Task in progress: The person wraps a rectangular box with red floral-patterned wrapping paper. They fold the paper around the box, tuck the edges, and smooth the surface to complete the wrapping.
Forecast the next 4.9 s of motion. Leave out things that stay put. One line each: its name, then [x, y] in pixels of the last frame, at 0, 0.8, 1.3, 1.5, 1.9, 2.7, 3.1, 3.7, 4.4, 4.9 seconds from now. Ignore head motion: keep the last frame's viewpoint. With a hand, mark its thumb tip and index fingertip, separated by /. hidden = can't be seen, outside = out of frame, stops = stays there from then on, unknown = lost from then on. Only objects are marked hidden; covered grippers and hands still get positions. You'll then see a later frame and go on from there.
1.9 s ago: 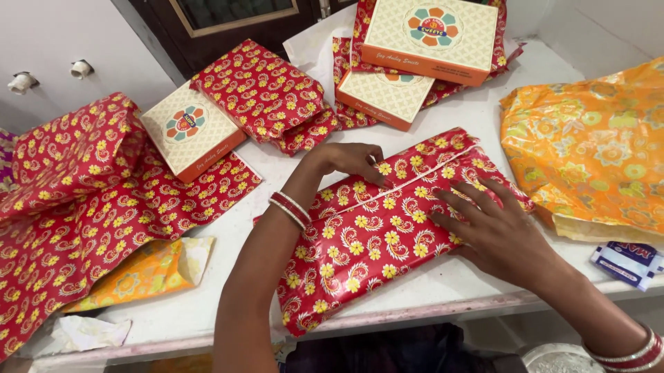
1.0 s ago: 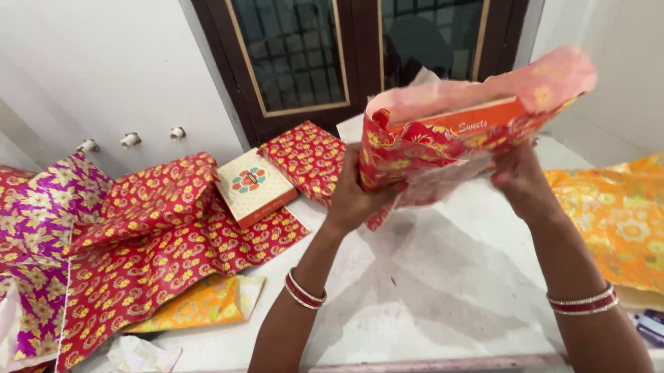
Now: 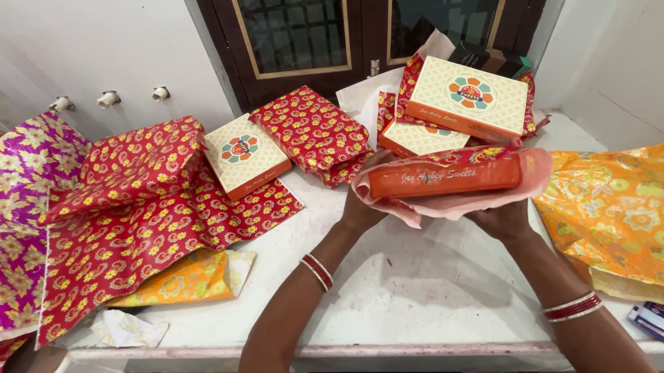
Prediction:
sweets box wrapped in red floral paper: [448, 181] [456, 172] [454, 165] [471, 168] [485, 157] [480, 144] [495, 138] [500, 146] [496, 148] [492, 147]
left hand: [411, 203]/[395, 162] [422, 194]/[394, 156] [420, 189]/[387, 154] [428, 195]/[386, 150] [421, 192]/[395, 144] [424, 144]/[415, 129] [437, 138]/[434, 128] [441, 147]/[442, 138] stops
right hand: [449, 206]/[473, 157] [435, 197]/[511, 157] [426, 201]/[527, 166] [438, 186]/[541, 161] [443, 185]/[556, 157] [452, 182]/[560, 145] [461, 172]/[572, 137] [498, 159]/[594, 134] [556, 146]/[547, 121] [553, 141]/[545, 123]

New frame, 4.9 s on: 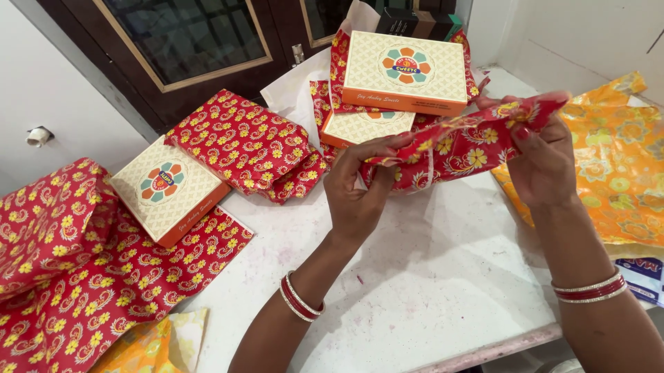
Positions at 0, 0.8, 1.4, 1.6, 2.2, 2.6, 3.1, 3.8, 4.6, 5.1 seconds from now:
sweets box wrapped in red floral paper: [451, 148] [455, 154] [447, 156] [446, 158] [439, 156] [445, 160] [440, 166] [448, 177] [449, 175] [451, 171]
left hand: [393, 163]/[391, 153] [401, 167]/[398, 160] [395, 167]/[391, 159] [394, 167]/[391, 161] [389, 164]/[386, 157] [396, 168]/[390, 161] [388, 173]/[373, 157] [394, 176]/[389, 162] [380, 186]/[398, 179] [413, 186]/[394, 136]
right hand: [519, 128]/[505, 106] [499, 131]/[496, 121] [505, 138]/[535, 132] [515, 132]/[546, 148] [489, 148]/[503, 144] [488, 149]/[504, 115] [499, 142]/[498, 134] [509, 140]/[508, 144] [502, 142]/[505, 145] [508, 138]/[510, 140]

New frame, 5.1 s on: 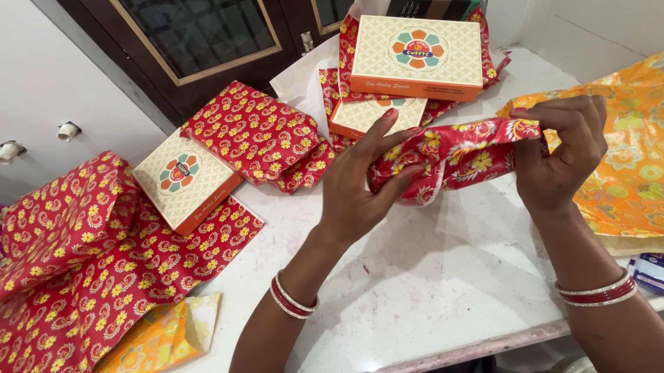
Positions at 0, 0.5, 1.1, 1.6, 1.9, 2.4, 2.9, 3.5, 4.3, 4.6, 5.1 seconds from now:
sweets box wrapped in red floral paper: [456, 155] [458, 158] [452, 160] [450, 161] [446, 161] [443, 157] [441, 142] [456, 137] [463, 148] [467, 155] [453, 149]
left hand: [417, 172]/[395, 120] [395, 182]/[393, 150] [387, 173]/[385, 155] [394, 176]/[377, 165] [372, 170]/[366, 169] [379, 162]/[367, 158] [372, 158]/[367, 163] [416, 186]/[404, 176] [411, 172]/[420, 155] [409, 171]/[418, 157] [387, 157]/[399, 142]
right hand: [519, 120]/[521, 122] [520, 120]/[526, 121] [518, 120]/[526, 124] [516, 116]/[524, 127] [514, 122]/[520, 128] [466, 152]/[505, 127] [402, 218]/[405, 181] [406, 195]/[420, 169] [450, 172]/[474, 167] [489, 199]/[503, 188] [521, 146]/[518, 100]

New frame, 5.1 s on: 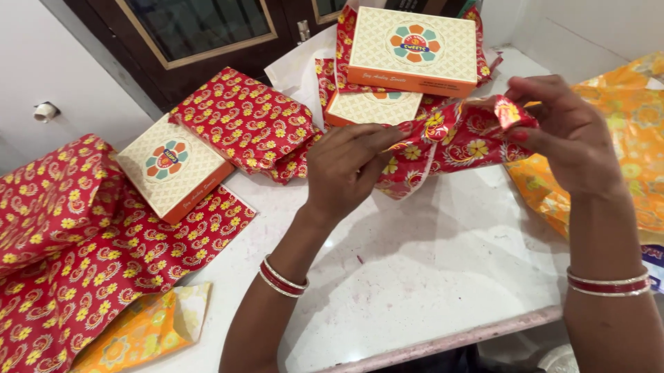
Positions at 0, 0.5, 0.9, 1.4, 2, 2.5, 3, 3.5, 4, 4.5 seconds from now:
sweets box wrapped in red floral paper: [454, 140] [451, 149] [449, 150] [448, 150] [471, 143] [445, 131] [439, 125] [434, 123] [439, 126] [437, 142]
left hand: [388, 146]/[401, 130] [391, 156]/[397, 158] [388, 152]/[392, 159] [393, 158]/[391, 164] [433, 185]/[422, 172] [409, 165]/[427, 154] [399, 158]/[421, 152] [399, 156]/[417, 156] [405, 163]/[423, 163] [410, 168]/[384, 117]
right hand: [521, 139]/[519, 93] [519, 139]/[522, 136] [510, 131]/[516, 134] [511, 135]/[501, 140] [523, 127]/[515, 131] [517, 124]/[496, 124] [469, 157]/[468, 151] [450, 150]/[483, 128] [465, 155]/[491, 99] [471, 164]/[493, 126]

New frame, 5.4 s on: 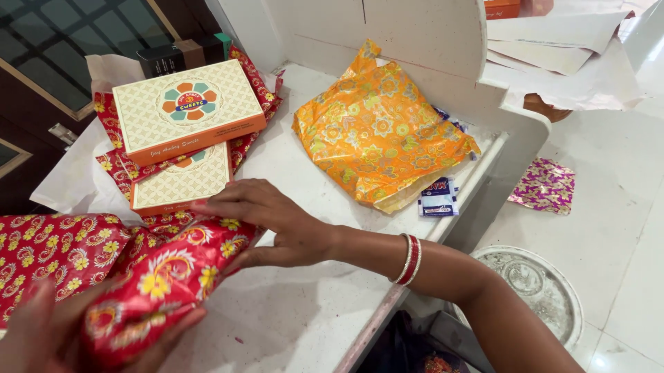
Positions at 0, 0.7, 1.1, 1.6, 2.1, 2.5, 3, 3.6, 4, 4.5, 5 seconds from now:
sweets box wrapped in red floral paper: [171, 278] [181, 286] [152, 277] [131, 278] [130, 280] [122, 280] [123, 284] [122, 279] [128, 265] [128, 275] [139, 269]
left hand: [187, 312]/[99, 257] [198, 316]/[124, 253] [201, 256]/[140, 229] [228, 258]/[192, 225] [243, 248]/[215, 219] [241, 245]/[219, 220] [242, 245]/[220, 221] [220, 241]/[211, 223] [186, 260]/[181, 251] [131, 274]/[60, 243] [140, 262]/[63, 244]
right hand: [230, 272]/[203, 207] [233, 285]/[210, 243] [235, 263]/[208, 215] [237, 244]/[223, 204] [252, 230]/[237, 196] [250, 227]/[232, 193] [248, 226]/[230, 193] stops

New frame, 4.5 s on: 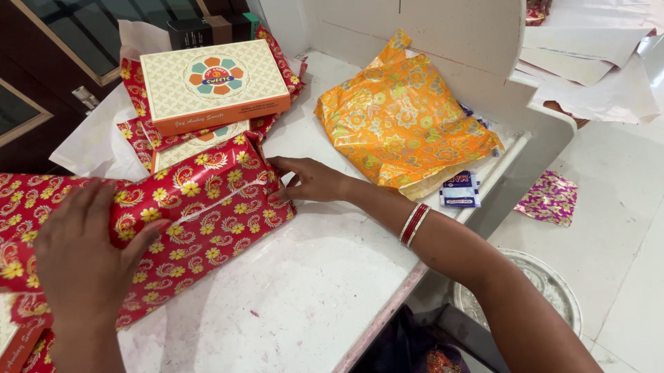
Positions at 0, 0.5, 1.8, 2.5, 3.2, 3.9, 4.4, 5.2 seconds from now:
sweets box wrapped in red floral paper: [161, 228] [171, 224] [179, 225] [172, 231] [160, 237] [164, 235] [170, 238] [79, 184]
left hand: [164, 227]/[102, 188] [173, 217]/[104, 190] [164, 225]/[95, 210] [165, 225]/[96, 211] [164, 229]/[92, 216] [165, 232]/[92, 220] [161, 249]/[74, 224] [151, 273]/[122, 231]
right hand: [273, 198]/[259, 162] [272, 196]/[260, 162] [261, 180]/[259, 148] [260, 173]/[257, 137] [249, 171]/[234, 133] [251, 176]/[241, 129] [251, 180]/[239, 145] [240, 206]/[231, 182]

